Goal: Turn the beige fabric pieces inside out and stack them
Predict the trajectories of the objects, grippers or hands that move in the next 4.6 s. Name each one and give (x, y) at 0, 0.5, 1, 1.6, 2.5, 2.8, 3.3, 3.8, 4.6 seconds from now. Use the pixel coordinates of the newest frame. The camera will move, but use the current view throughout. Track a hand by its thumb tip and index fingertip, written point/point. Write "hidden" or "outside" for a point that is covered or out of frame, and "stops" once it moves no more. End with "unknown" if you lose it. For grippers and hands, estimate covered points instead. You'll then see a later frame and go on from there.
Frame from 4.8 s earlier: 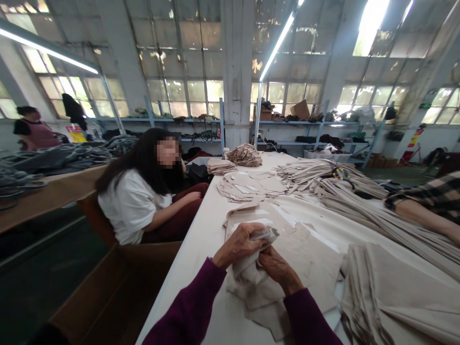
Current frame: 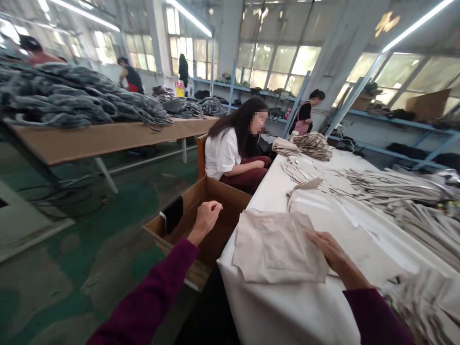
beige fabric pocket piece: (277, 247) (383, 278) outside outside outside outside outside outside (451, 283)
left hand: (224, 204)/(225, 209) (266, 249)/(268, 239) outside outside outside outside/(458, 290) outside outside (364, 254)/(360, 249)

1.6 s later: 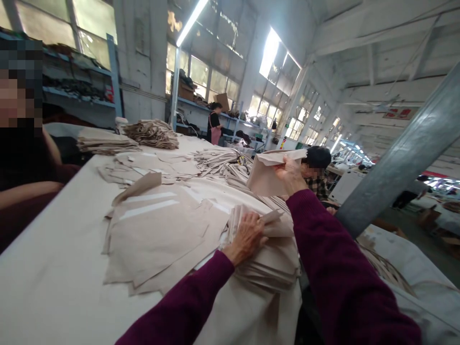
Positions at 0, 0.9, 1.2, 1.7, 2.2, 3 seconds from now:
beige fabric pocket piece: (273, 172) (266, 174) (262, 203) (259, 228) (259, 227) (221, 230)
left hand: (266, 238)/(264, 226) (260, 229)/(257, 213) (243, 216)/(242, 213) (240, 205)/(241, 212) (248, 214)/(251, 220) (201, 230)/(199, 226)
right hand: (285, 152)/(285, 150) (285, 157)/(287, 149) (284, 195)/(283, 188) (277, 253)/(278, 253) (256, 257)/(246, 272) (261, 243)/(255, 238)

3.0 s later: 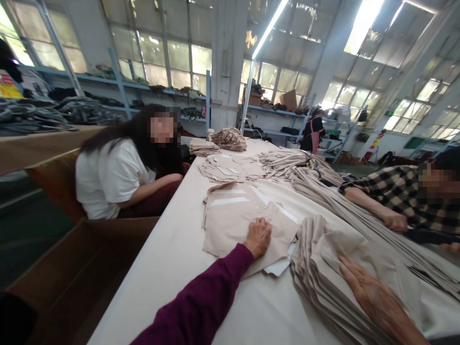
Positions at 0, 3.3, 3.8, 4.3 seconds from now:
beige fabric pocket piece: (234, 228) (192, 235) (215, 261) (216, 259)
left hand: (269, 233)/(267, 228) (200, 233)/(205, 232) (245, 325)/(243, 290) (216, 236)/(218, 238)
right hand: (348, 278)/(336, 266) (210, 253)/(202, 246) unknown

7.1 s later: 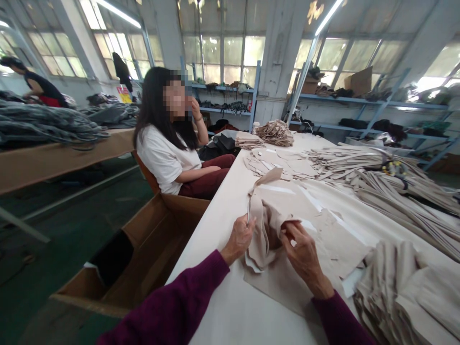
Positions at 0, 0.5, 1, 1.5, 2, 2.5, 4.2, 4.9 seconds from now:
beige fabric pocket piece: (267, 232) (272, 245) (275, 222) (270, 245) (272, 250) (275, 251) outside outside
left hand: (256, 216)/(252, 226) (262, 219)/(261, 229) (248, 203)/(253, 208) (251, 217)/(257, 225) (251, 208)/(248, 215) (249, 211)/(247, 210) outside outside
right hand: (283, 232)/(280, 230) (277, 237)/(276, 241) (313, 225)/(314, 227) (294, 232)/(292, 242) (294, 232)/(299, 244) (298, 231)/(299, 241) outside outside

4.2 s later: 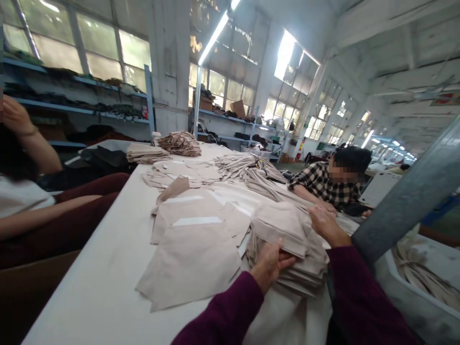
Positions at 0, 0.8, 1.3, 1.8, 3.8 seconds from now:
beige fabric pocket piece: (280, 228) (285, 223) (282, 229) (256, 226) (256, 226)
beige fabric pocket piece: (193, 261) (193, 261) (193, 261) (199, 256) (126, 259)
left hand: (282, 236)/(284, 235) (272, 219)/(270, 217) (273, 234)/(272, 235) (202, 224)/(202, 219) (171, 250)/(174, 248)
right hand: (312, 210)/(304, 208) (300, 217)/(301, 211) unknown

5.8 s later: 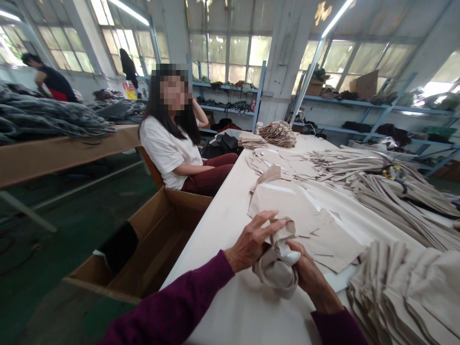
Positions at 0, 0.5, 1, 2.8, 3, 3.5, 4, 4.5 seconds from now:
beige fabric pocket piece: (277, 261) (274, 259) (277, 244) (266, 219) (249, 223) (246, 227) (253, 210) (246, 209)
left hand: (275, 237)/(285, 222) (268, 239)/(272, 236) (286, 248)/(289, 252) (243, 218)/(247, 219) (234, 207)/(235, 210) (230, 205)/(227, 210) (238, 198)/(234, 206) (240, 212)/(238, 214)
right hand: (280, 252)/(278, 254) (282, 252)/(277, 251) (291, 234)/(286, 232) (247, 227)/(246, 230) (264, 224)/(259, 228) (264, 243)/(263, 236) (266, 223)/(271, 227) (254, 231)/(253, 238)

